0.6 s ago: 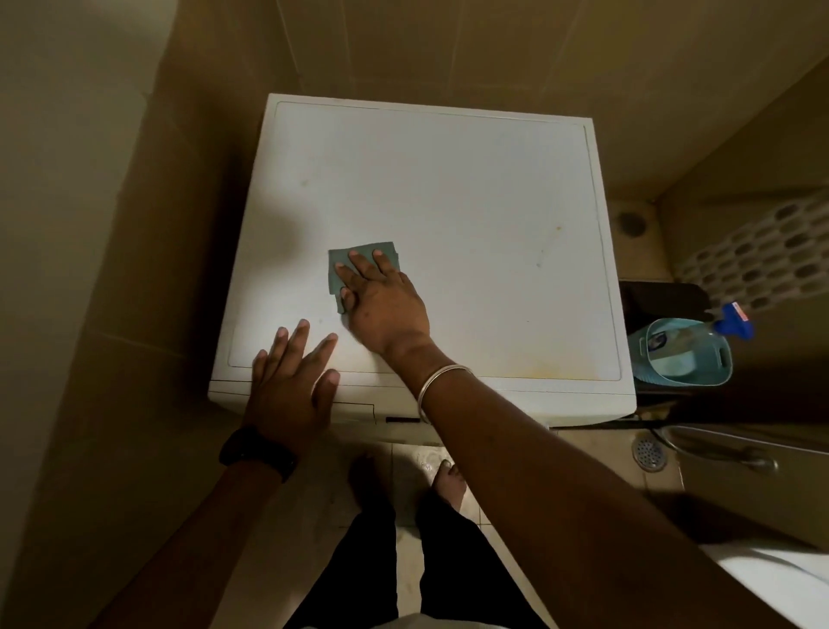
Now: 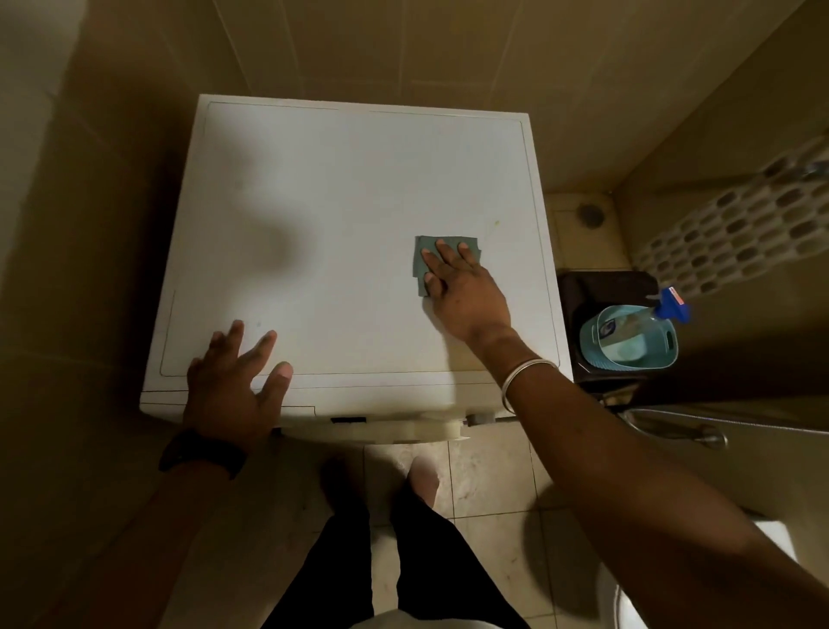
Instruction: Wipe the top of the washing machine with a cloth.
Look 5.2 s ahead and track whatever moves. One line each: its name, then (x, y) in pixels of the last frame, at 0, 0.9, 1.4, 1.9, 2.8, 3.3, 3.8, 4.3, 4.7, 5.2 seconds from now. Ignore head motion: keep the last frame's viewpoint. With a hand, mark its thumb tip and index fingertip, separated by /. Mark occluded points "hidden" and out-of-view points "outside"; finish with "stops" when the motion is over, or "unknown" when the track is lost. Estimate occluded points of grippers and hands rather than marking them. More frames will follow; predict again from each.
small grey-green cloth: (447, 262) (518, 260) (527, 314) (525, 322) (258, 310) (196, 323) (203, 368) (295, 376) (402, 373) (486, 373)
left hand: (284, 369)/(270, 338) (288, 368)/(264, 333) (285, 370)/(269, 338) (282, 370)/(268, 335) (226, 411)/(212, 380) (172, 435)/(195, 408) (146, 429)/(170, 420) (252, 406)/(244, 360) (308, 408)/(290, 364) (313, 407)/(300, 368)
right hand: (434, 275)/(429, 255) (503, 275)/(504, 250) (514, 326)/(515, 303) (504, 333)/(508, 310) (233, 338)/(237, 309) (165, 351)/(166, 317) (177, 404)/(178, 368) (279, 407)/(274, 372) (390, 399)/(384, 365) (476, 395)/(468, 361)

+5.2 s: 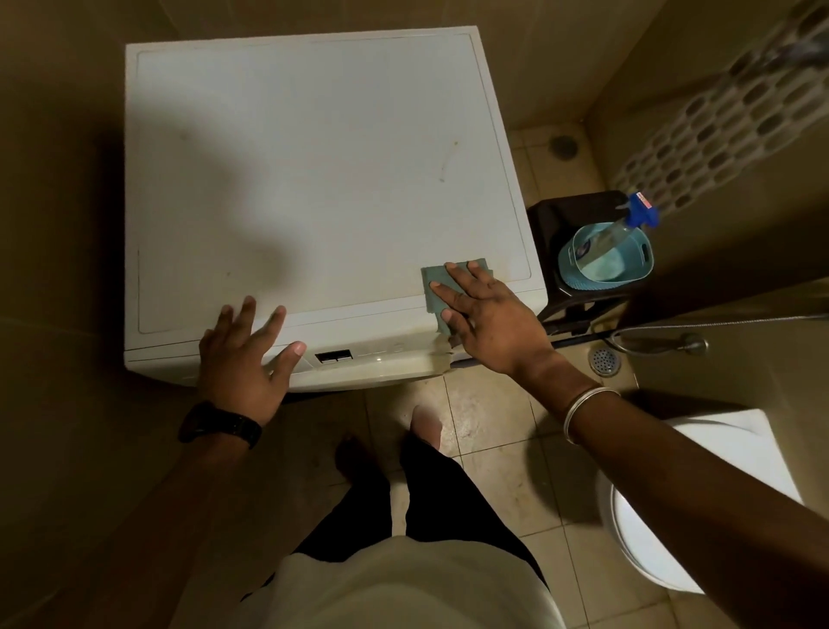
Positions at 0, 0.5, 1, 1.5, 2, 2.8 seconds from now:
small grey-green cloth: (457, 289) (505, 283) (504, 288) (549, 290) (609, 292) (711, 258)
left hand: (294, 344)/(276, 311) (298, 345)/(278, 311) (295, 346)/(276, 313) (375, 331)/(374, 310) (588, 265)/(593, 252) (599, 272)/(596, 270)
right hand: (450, 311)/(440, 282) (495, 301)/(488, 271) (524, 272)/(542, 268) (575, 271)/(573, 270) (663, 279)/(659, 263) (715, 259)/(726, 252)

